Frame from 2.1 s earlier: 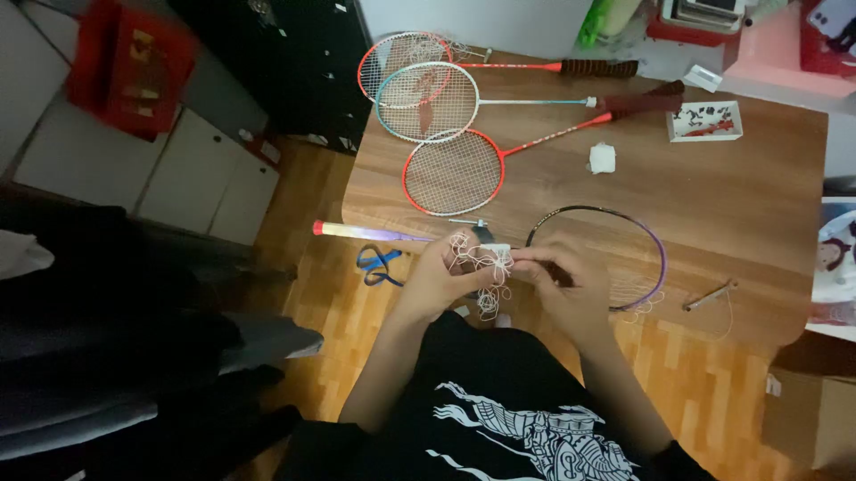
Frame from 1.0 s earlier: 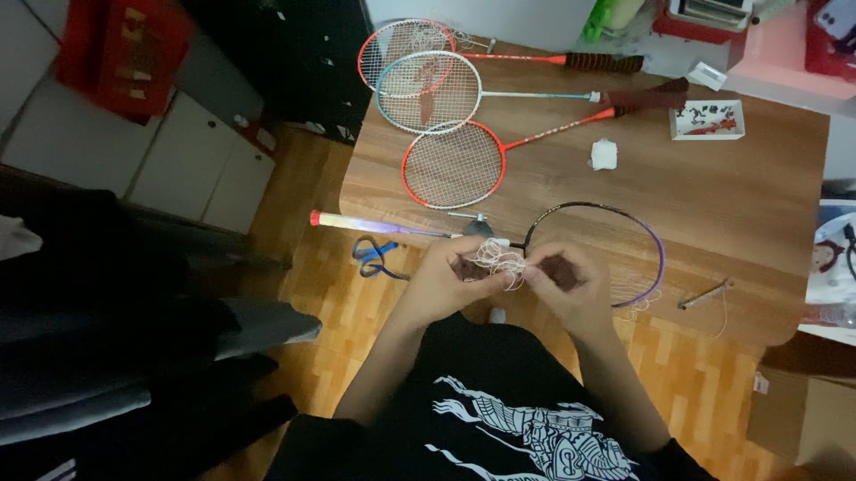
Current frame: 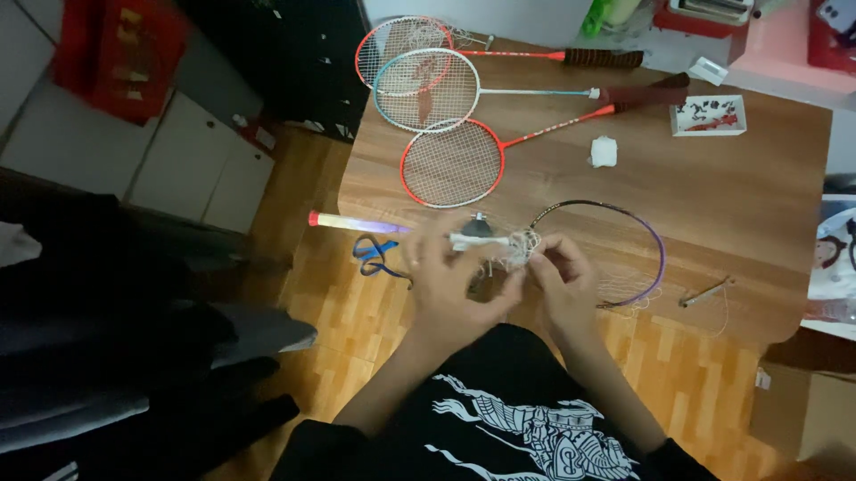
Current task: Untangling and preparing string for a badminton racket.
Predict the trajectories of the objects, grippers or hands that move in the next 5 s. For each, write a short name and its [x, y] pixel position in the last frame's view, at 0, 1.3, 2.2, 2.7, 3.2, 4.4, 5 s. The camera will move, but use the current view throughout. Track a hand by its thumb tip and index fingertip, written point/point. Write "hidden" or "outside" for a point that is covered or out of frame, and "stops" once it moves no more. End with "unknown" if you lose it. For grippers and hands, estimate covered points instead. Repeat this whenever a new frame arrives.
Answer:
tangled white racket string: [514, 251] [502, 254] [489, 265] [479, 253] [444, 226] [426, 241] [474, 266]
left hand: [526, 267]/[508, 234] [465, 238]/[483, 240] [492, 274]/[487, 268] [384, 208]/[386, 201] [320, 205]/[276, 180] [435, 229]/[437, 217] [492, 281]/[491, 251]
right hand: [531, 255]/[531, 255] [551, 249]/[554, 252] [523, 255]/[525, 260] [517, 263]/[517, 265] [525, 259]/[526, 252] [576, 245]/[574, 255] [509, 273]/[508, 267]

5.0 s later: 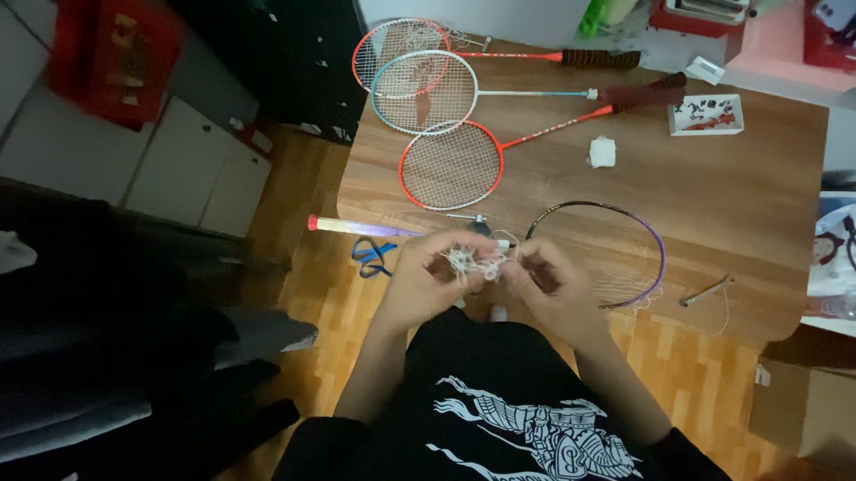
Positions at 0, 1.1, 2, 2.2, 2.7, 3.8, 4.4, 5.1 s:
tangled white racket string: [475, 263] [497, 276] [501, 277] [505, 277] [502, 272] [512, 261] [515, 261] [538, 264]
left hand: [494, 278]/[492, 248] [506, 291]/[504, 260] [510, 290]/[515, 261] [517, 293]/[517, 264] [513, 279]/[512, 268] [503, 263]/[502, 265] [511, 257]/[509, 252] [529, 255]/[529, 250]
right hand: [510, 270]/[509, 265] [532, 272]/[536, 269] [530, 273]/[528, 268] [535, 277]/[530, 264] [520, 276]/[537, 262] [518, 267]/[520, 260] [526, 259]/[527, 244] [556, 256]/[553, 253]

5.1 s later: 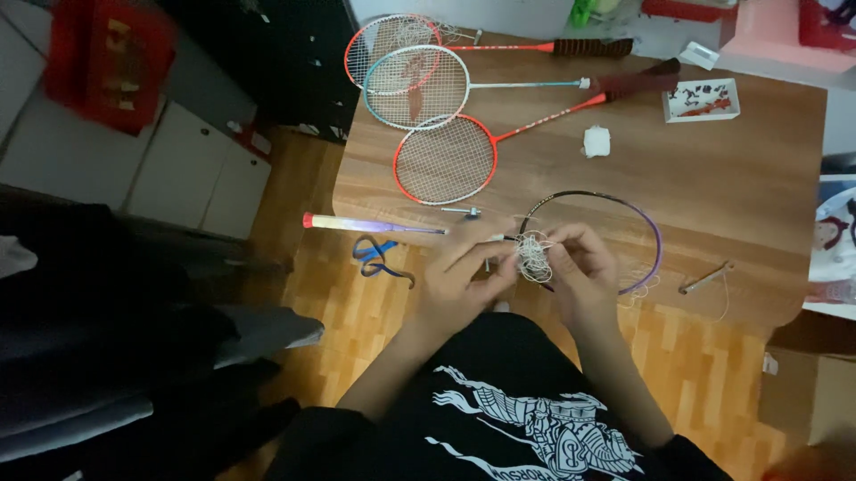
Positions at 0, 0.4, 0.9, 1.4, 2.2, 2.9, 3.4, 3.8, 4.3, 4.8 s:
tangled white racket string: [534, 255] [528, 255] [482, 244] [491, 227] [500, 253] [506, 246] [501, 259] [517, 249] [479, 244] [546, 231]
left hand: [524, 245]/[522, 241] [511, 238]/[507, 235] [468, 227]/[473, 228] [462, 213]/[465, 207] [483, 239]/[485, 235] [471, 225]/[473, 232] [503, 245]/[507, 237] [492, 247]/[495, 240] [402, 222]/[418, 236] [478, 244]/[485, 213]
right hand: [553, 246]/[550, 244] [546, 245]/[547, 244] [521, 248]/[518, 226] [556, 215]/[554, 210] [505, 280]/[529, 215] [527, 240]/[538, 238] [517, 249]/[521, 230] [548, 249]/[558, 241] [556, 233]/[568, 229] [643, 196]/[641, 192]

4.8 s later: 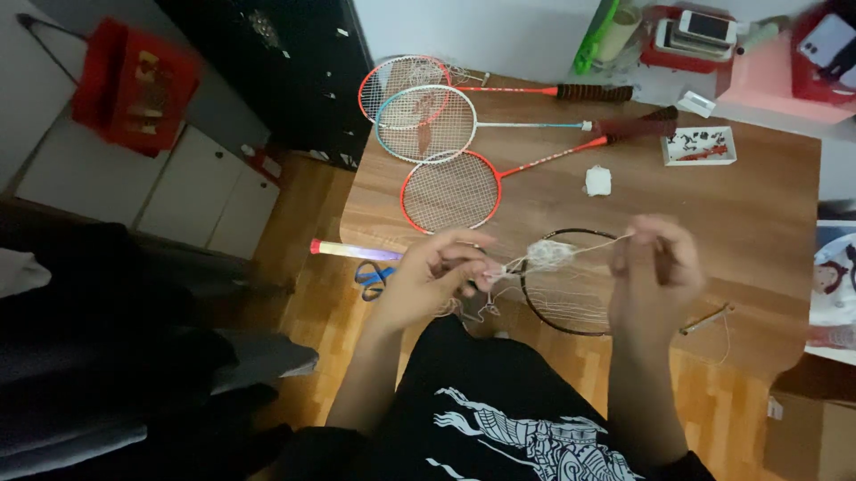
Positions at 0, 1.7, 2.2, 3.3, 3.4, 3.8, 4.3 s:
tangled white racket string: [547, 255] [646, 231] [594, 212] [576, 222] [562, 229] [553, 247] [532, 240]
left hand: [482, 266]/[489, 237] [297, 328]/[299, 321] [344, 305]/[346, 300] [410, 263]/[404, 253] [437, 257]/[427, 237] [547, 268]/[549, 227] [475, 223]/[489, 209]
right hand: [638, 225]/[636, 221] [755, 211]/[764, 212] [669, 200]/[676, 201] [607, 211]/[610, 214] [595, 220]/[600, 222] [595, 233]/[603, 239] [581, 253]/[583, 250]

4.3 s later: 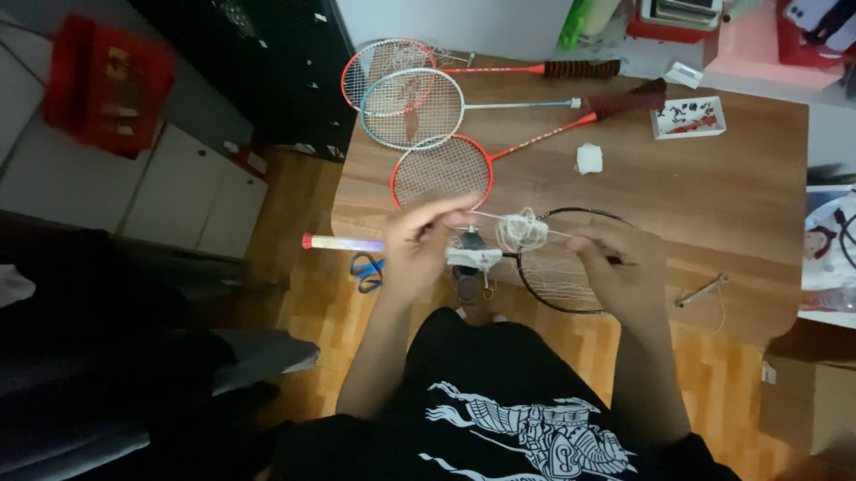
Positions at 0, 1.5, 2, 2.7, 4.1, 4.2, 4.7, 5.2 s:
tangled white racket string: [522, 231] [538, 274] [543, 257] [541, 247] [526, 268] [521, 264] [519, 271] [522, 259]
left hand: [462, 216]/[475, 201] [521, 268]/[519, 270] [513, 253]/[520, 258] [534, 272]/[523, 272] [504, 291]/[508, 271] [504, 286]/[507, 263] [500, 275]/[495, 270] [502, 270]/[502, 257]
right hand: [572, 241]/[574, 238] [564, 266]/[574, 254] [535, 280]/[551, 275] [550, 266]/[579, 256] [533, 275]/[536, 272] [526, 278]/[529, 267] [530, 276]/[536, 276] [509, 280]/[525, 240]

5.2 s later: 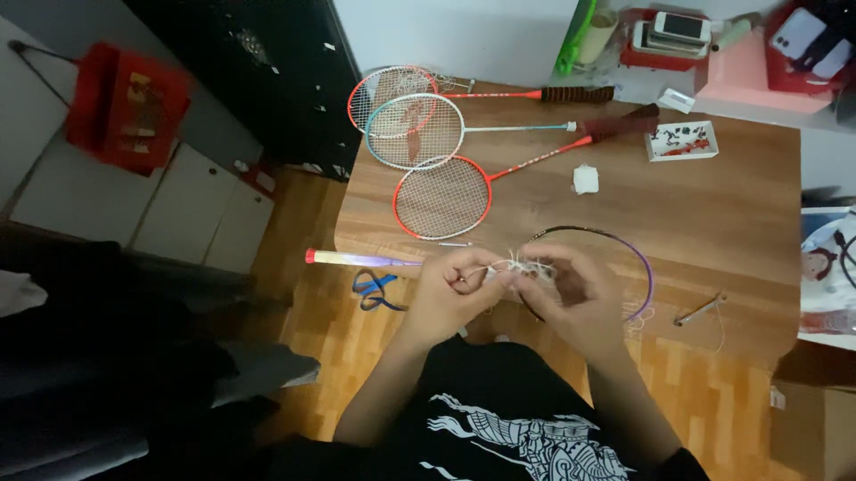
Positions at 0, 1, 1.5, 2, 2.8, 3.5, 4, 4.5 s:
tangled white racket string: [524, 270] [522, 255] [536, 237] [528, 250] [519, 244] [481, 250] [511, 244] [503, 230]
left hand: [504, 280]/[505, 268] [476, 264]/[494, 269] [431, 243]/[449, 249] [510, 269]/[514, 240] [447, 233]/[465, 254] [490, 240]/[468, 253] [493, 240]/[477, 261] [437, 232]/[433, 255]
right hand: [511, 290]/[527, 252] [515, 263]/[517, 246] [562, 237]/[572, 233] [556, 242]/[563, 237] [564, 248]/[575, 237] [577, 233]/[576, 219] [626, 180]/[622, 176] [668, 186]/[671, 177]

